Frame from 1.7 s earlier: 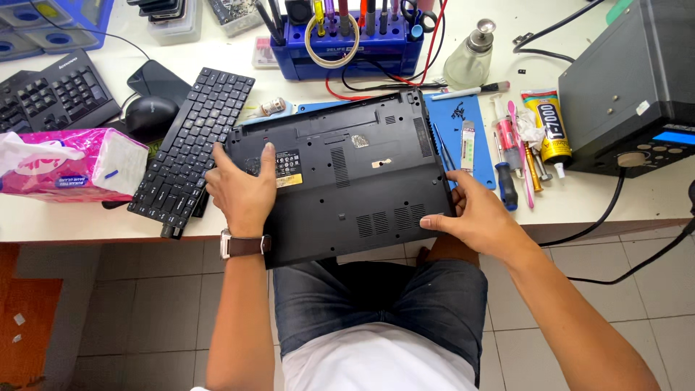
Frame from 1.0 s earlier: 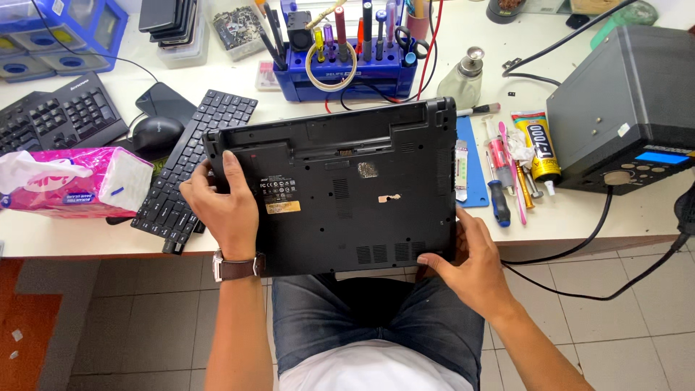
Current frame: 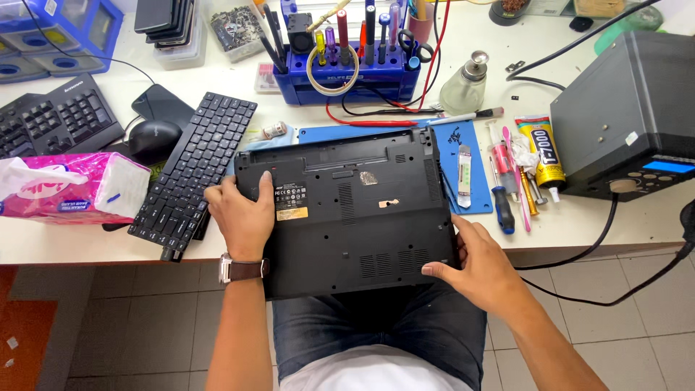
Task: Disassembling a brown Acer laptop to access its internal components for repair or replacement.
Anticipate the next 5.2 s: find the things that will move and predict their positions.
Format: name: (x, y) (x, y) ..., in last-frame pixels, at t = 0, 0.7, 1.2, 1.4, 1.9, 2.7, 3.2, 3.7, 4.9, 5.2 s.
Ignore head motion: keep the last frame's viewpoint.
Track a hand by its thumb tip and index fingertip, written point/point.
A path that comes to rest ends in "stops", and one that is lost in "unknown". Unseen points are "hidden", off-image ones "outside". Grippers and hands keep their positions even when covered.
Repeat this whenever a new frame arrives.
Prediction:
blue and black screwdriver: (502, 205) (502, 205) (502, 205) (501, 199) (498, 186) (468, 125) (457, 147) (403, 165) (362, 173) (367, 155)
left hand: (264, 175)/(233, 180) (283, 176)/(234, 173) (315, 184)/(280, 162) (381, 212)/(360, 173) (402, 210)/(376, 154) (396, 195)/(360, 128) (402, 208)/(368, 142) (400, 209)/(368, 144) (396, 209)/(365, 147) (394, 206)/(366, 151)
right hand: (421, 267)/(453, 214) (465, 166)/(463, 157) (501, 152)/(492, 148) (468, 178)/(462, 173) (493, 206)/(502, 188) (463, 137)/(485, 119) (459, 160)/(483, 144) (405, 182)/(418, 161) (368, 199)/(372, 170) (374, 176)/(366, 146)

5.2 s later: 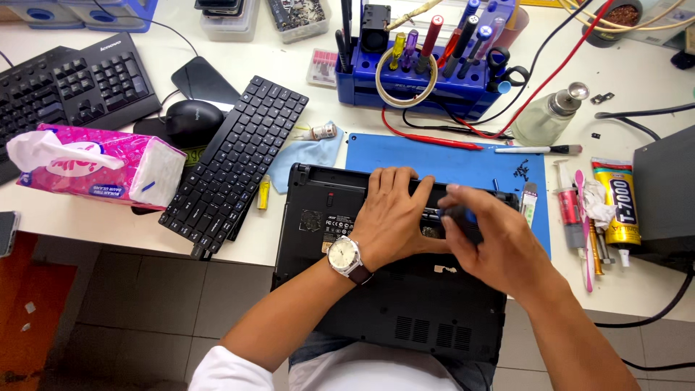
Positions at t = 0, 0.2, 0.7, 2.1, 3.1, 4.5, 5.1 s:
blue and black screwdriver: (456, 215) (450, 199) (449, 205) (427, 247) (428, 196) (424, 199) (436, 194)
left hand: (449, 248)/(429, 182) (448, 248)/(427, 182) (433, 271)/(407, 210) (435, 279)/(413, 216) (428, 272)/(397, 207) (428, 269)/(397, 206) (425, 206)/(435, 194)
right hand: (444, 223)/(445, 192) (433, 209)/(439, 169) (432, 212)/(431, 183) (414, 255)/(404, 246) (408, 193)/(400, 167) (416, 202)/(413, 166) (425, 203)/(428, 169)

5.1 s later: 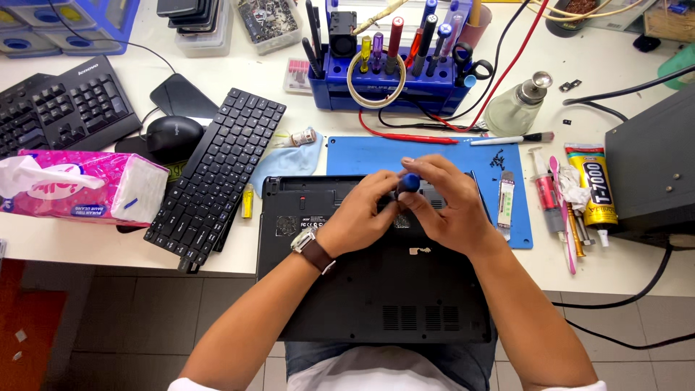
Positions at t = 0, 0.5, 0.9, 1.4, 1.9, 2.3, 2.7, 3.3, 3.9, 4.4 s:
blue and black screwdriver: (408, 185) (401, 175) (397, 165) (413, 158) (441, 154) (456, 148) (482, 146) (516, 185) (513, 185) hidden
left hand: (404, 200)/(414, 187) (397, 195)/(392, 198) (401, 194)/(394, 194) (399, 197)/(402, 172) (391, 190)/(401, 180) (394, 180)/(396, 189) (405, 185)/(406, 177) (428, 220)/(413, 204) (425, 213)/(409, 206) (417, 208)/(406, 213)
right hand: (401, 195)/(400, 161) (391, 193)/(400, 150) (390, 185)/(393, 153) (401, 174)/(398, 141) (435, 162)/(445, 124) (455, 151)/(468, 116) (473, 149)/(497, 112) (502, 183)/(513, 161) (441, 206)/(481, 173) (479, 175)/(481, 156)

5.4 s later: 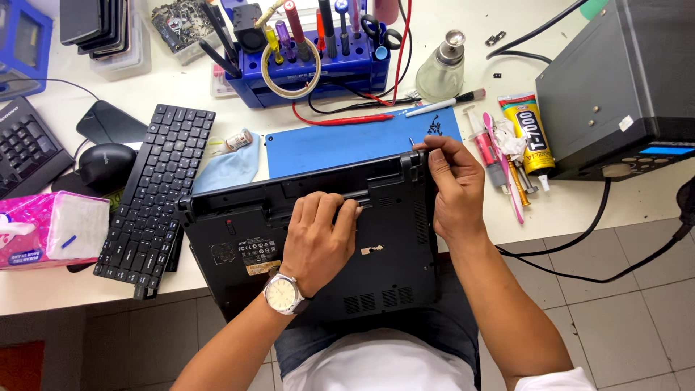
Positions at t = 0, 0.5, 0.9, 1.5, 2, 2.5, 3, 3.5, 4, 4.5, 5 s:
Acer laptop: (313, 242) (320, 245) (320, 246) (313, 252) (310, 251) (312, 254) (316, 248) (321, 232) (330, 229) (324, 228) (318, 228)
black laptop bottom cover: (313, 245) (320, 248) (320, 249) (312, 255) (309, 256) (311, 257) (315, 250) (320, 232) (325, 230) (320, 229) (314, 230)
left hand: (355, 206)/(353, 205) (356, 208)/(354, 209) (358, 212)/(355, 213) (354, 209)/(351, 210) (344, 193)/(340, 178) (339, 169)/(337, 169) (341, 167)/(335, 167) (342, 151)/(332, 154) (323, 142)/(308, 156) (307, 150)/(289, 161) (246, 169)/(222, 156)
right hand: (434, 148)/(426, 140) (436, 151)/(431, 137) (437, 156)/(434, 140) (410, 165)/(429, 132) (404, 169)/(427, 136) (403, 158)/(414, 140) (416, 143)/(402, 145) (399, 129)/(395, 135) (379, 126)/(403, 130) (382, 122)/(418, 126) (389, 114)/(409, 127)

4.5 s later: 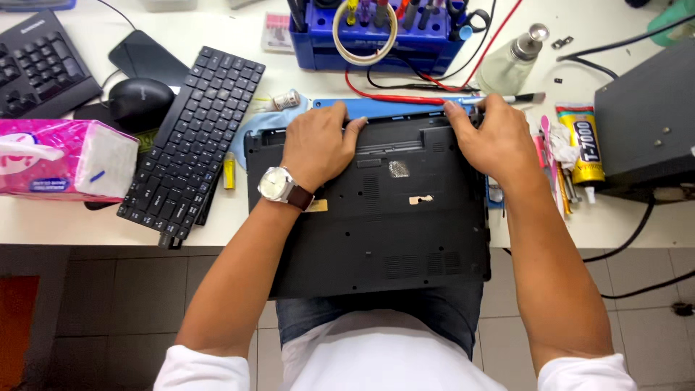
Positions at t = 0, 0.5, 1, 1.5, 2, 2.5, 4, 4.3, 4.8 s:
black laptop bottom cover: (369, 204) (372, 199) (371, 204) (375, 202) (370, 198) (367, 199) (445, 94) (334, 82) (220, 115)
left hand: (364, 120)/(340, 129) (311, 128)/(284, 110) (288, 177)/(227, 150) (274, 172)/(236, 148) (268, 151)/(254, 144) (263, 153)/(242, 135) (361, 239)/(339, 201) (331, 246)/(306, 211) (270, 260)/(258, 263)
right hand: (451, 104)/(481, 116) (459, 97)/(475, 114) (468, 102)/(475, 112) (438, 113)/(455, 103) (470, 136)/(472, 109) (415, 265)/(373, 244) (492, 144)/(511, 125) (392, 128)/(397, 92) (280, 154)/(287, 133)

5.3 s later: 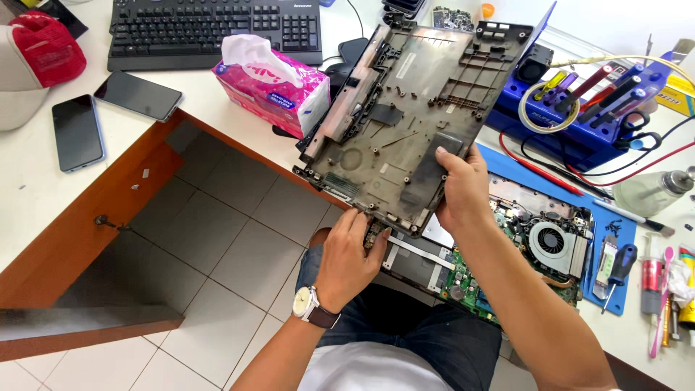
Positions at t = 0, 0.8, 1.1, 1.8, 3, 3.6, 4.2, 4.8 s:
Acer laptop: (476, 241) (476, 241) (476, 241) (491, 243) (516, 248) (525, 242) (516, 244) (516, 240)
black laptop bottom cover: (410, 125) (383, 115) stops
left hand: (387, 231)/(374, 218) (421, 204)/(409, 172) (414, 201)/(414, 166) (439, 224)/(427, 198) (416, 191)/(419, 168) (447, 196)/(451, 181) (494, 244)/(493, 194) (476, 240)/(496, 206)
right hand: (435, 147)/(443, 135) (420, 143)/(427, 133) (430, 141)/(441, 134) (447, 318)/(453, 248) (506, 319)/(500, 261) (491, 308)/(497, 255) (550, 268)/(579, 228) (532, 244)/(546, 218)

